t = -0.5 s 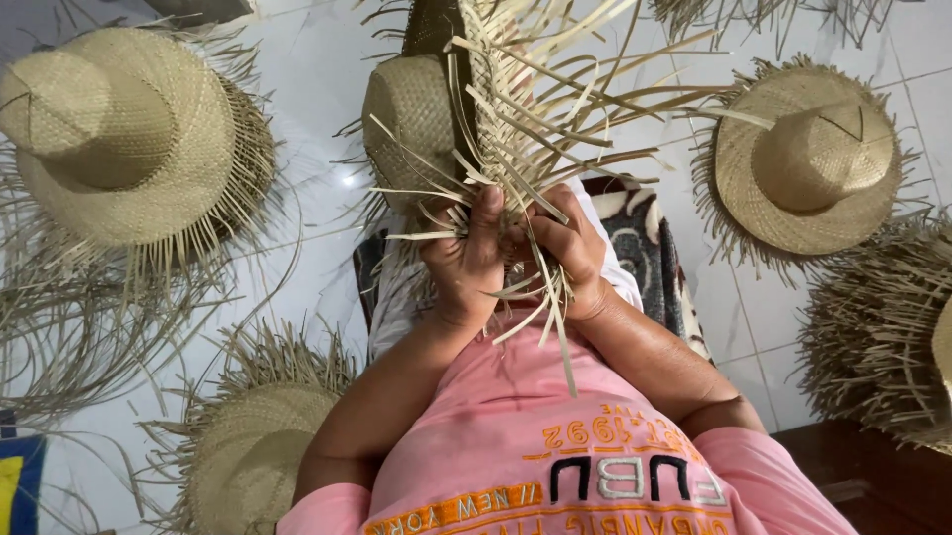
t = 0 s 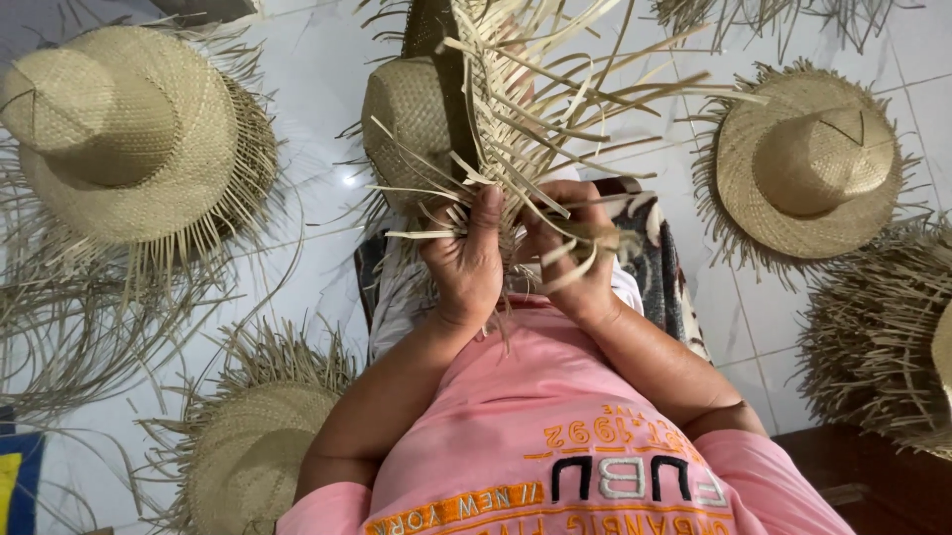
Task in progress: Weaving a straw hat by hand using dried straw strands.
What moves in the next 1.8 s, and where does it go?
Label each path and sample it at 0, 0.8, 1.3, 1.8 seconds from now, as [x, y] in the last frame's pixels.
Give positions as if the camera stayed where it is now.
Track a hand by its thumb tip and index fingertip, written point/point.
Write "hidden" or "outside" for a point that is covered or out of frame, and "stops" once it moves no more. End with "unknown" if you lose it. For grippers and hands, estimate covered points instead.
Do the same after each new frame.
right hand: [524, 220]/[536, 200] [524, 249]/[509, 236] [512, 242]/[514, 226] [527, 224]/[537, 214]

